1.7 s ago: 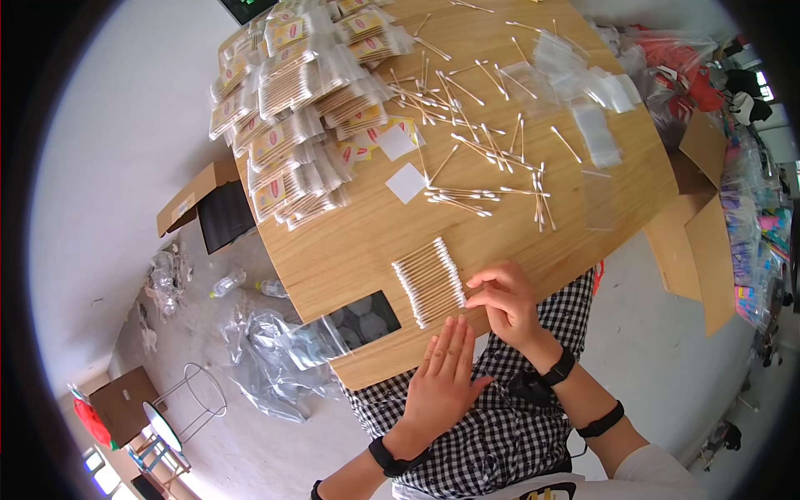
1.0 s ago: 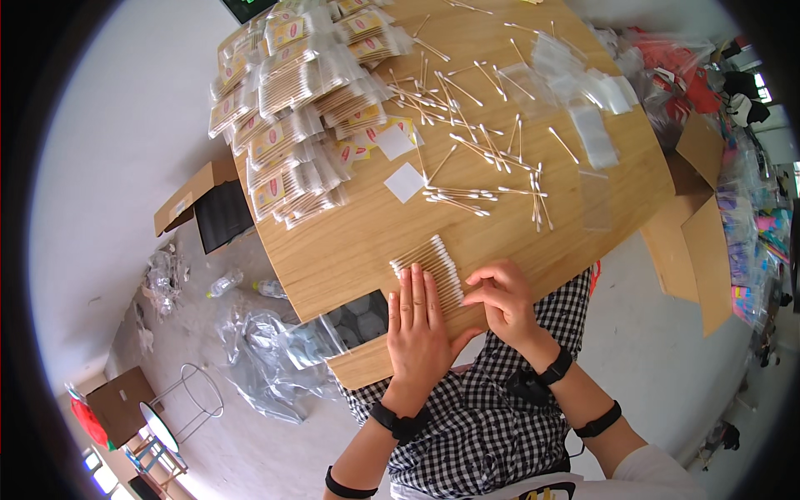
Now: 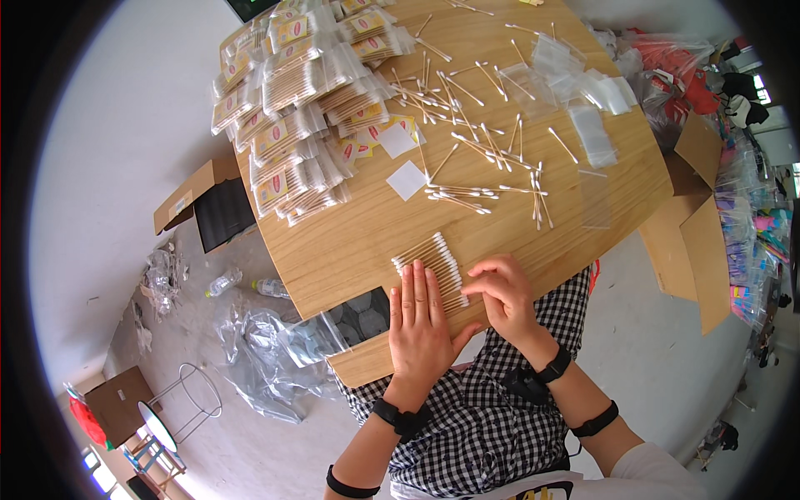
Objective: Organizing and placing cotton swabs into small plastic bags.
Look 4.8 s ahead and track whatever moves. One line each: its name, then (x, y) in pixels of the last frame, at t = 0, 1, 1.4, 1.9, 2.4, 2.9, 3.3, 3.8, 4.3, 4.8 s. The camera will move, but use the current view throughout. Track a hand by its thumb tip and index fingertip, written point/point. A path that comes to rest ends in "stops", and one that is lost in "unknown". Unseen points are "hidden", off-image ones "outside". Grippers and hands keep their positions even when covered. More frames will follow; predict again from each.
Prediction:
cotton swab: (450, 294) (485, 281) (632, 288) hidden hidden hidden hidden hidden hidden hidden
right hand: (477, 286)/(470, 295) (515, 279)/(520, 277) (639, 295)/(639, 292) (469, 274)/(461, 282) (476, 267)/(466, 277) (476, 265)/(464, 272) (475, 268)/(461, 271) (477, 266)/(460, 266) (475, 266)/(456, 261) (460, 262)/(456, 257)

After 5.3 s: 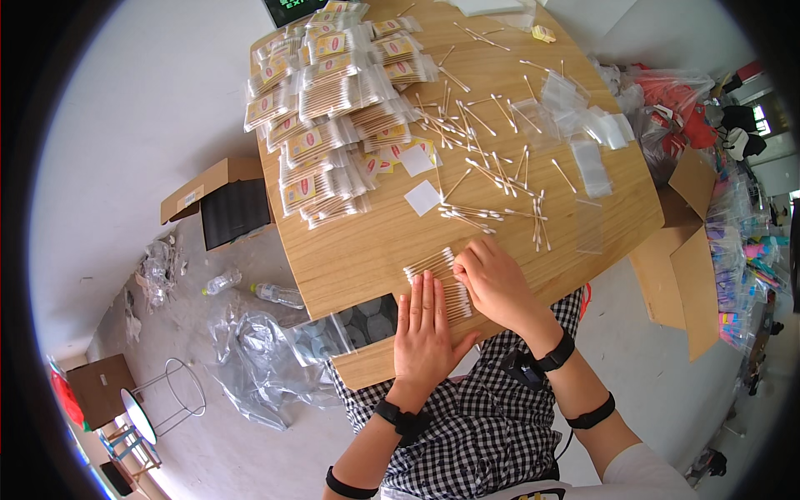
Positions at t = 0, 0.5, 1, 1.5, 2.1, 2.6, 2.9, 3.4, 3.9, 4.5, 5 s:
large bunch of cotton swabs: (454, 300) (454, 301) (444, 309) (445, 318) (435, 324) (401, 325) (381, 325) (371, 324) (365, 320) stops
right hand: (460, 274)/(465, 273) (470, 277)/(462, 274) (480, 287)/(466, 257) (458, 293)/(465, 257) (440, 290)/(431, 247) unknown

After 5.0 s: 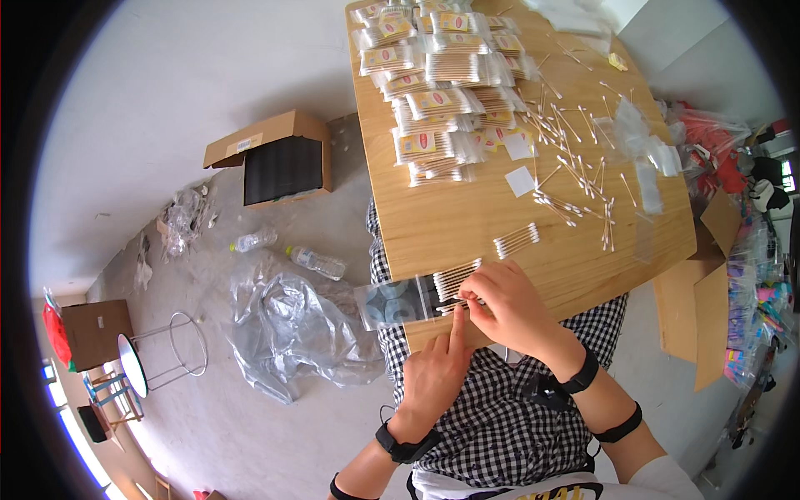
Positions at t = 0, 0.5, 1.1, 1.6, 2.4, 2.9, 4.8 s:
large bunch of cotton swabs: (455, 281) (455, 281) (455, 281) (455, 281) (468, 283) (468, 283) (463, 301)
cotton swab: (452, 305) (513, 321) hidden hidden hidden hidden hidden
left hand: (466, 352)/(457, 307) (462, 349)/(448, 301) (487, 275)/(488, 270) (498, 275)/(498, 271) (439, 327)/(413, 288) (429, 313)/(406, 272) (437, 321)/(431, 279)
right hand: (472, 305)/(470, 295) (514, 320)/(499, 296) (633, 330)/(634, 316) (624, 310)/(624, 295) (503, 285)/(496, 253) (492, 276)/(484, 242) (455, 279)/(458, 239)

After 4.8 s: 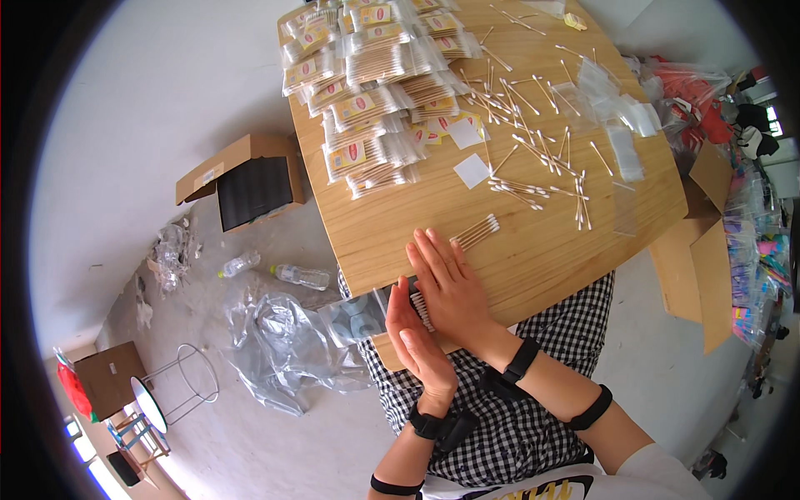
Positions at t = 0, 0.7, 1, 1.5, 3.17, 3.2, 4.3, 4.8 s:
large bunch of cotton swabs: (424, 309) (401, 293) (399, 292) (404, 295) (394, 290) (394, 291) (399, 305) (388, 308)
small clear plastic bag: (354, 320) (354, 320) (354, 320) (354, 320) (354, 320) (354, 320) (378, 315) (373, 316)
right hand: (419, 284)/(415, 244) (396, 268)/(383, 229) (394, 273)/(381, 233) (397, 272)/(384, 233) (392, 271)/(383, 232) (392, 271)/(383, 232) (392, 283)/(378, 247) (380, 282)/(370, 244)

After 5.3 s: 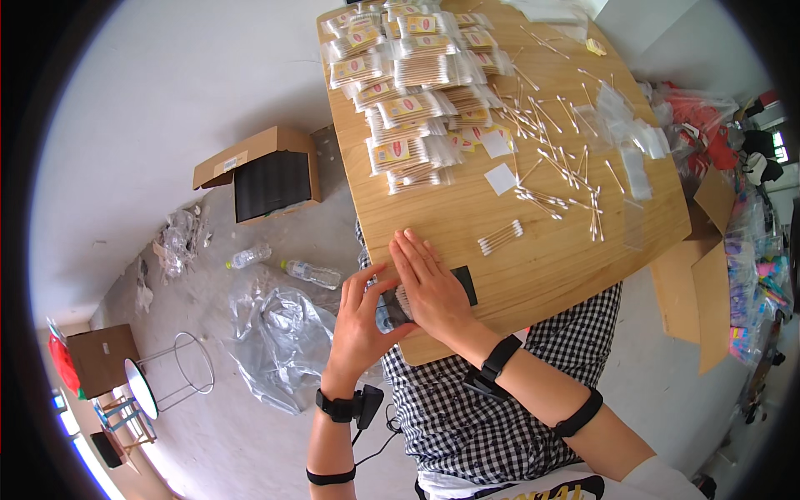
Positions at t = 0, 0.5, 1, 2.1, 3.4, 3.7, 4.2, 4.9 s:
yellow label card with white back: (500, 179) (500, 179) (500, 179) (439, 299) (415, 300) (406, 302) (405, 304) (398, 305)
left hand: (408, 328)/(396, 284) (408, 322)/(397, 283) (409, 318)/(394, 282) (403, 302)/(377, 279) (396, 301)/(385, 291) (392, 297)/(383, 289) (376, 282)/(371, 293) (369, 281)/(373, 305)

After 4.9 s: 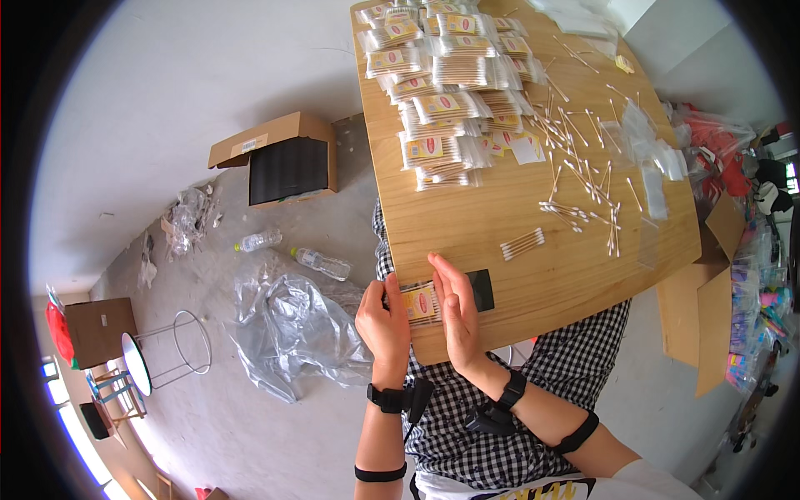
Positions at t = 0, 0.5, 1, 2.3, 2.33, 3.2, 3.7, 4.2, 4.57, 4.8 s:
small bunch of cotton swabs: (522, 244) (522, 244) (522, 244) (522, 244) (522, 244) (522, 244) (522, 244) (522, 244) (511, 248) (517, 278)
left hand: (386, 276)/(387, 300) (429, 328)/(418, 282) (432, 330)/(419, 281) (399, 306)/(389, 286) (400, 306)/(389, 286) (373, 287)/(386, 302) (380, 288)/(384, 305) (410, 307)/(388, 297) (379, 300)/(352, 279) (470, 288)/(463, 263)
right hand: (452, 296)/(440, 255) (458, 294)/(442, 253) (454, 295)/(441, 253) (474, 281)/(444, 271) (474, 281)/(444, 271) (467, 275)/(439, 270) (466, 277)/(437, 271) (458, 290)/(438, 260) (515, 265)/(502, 239) (519, 285)/(519, 276)

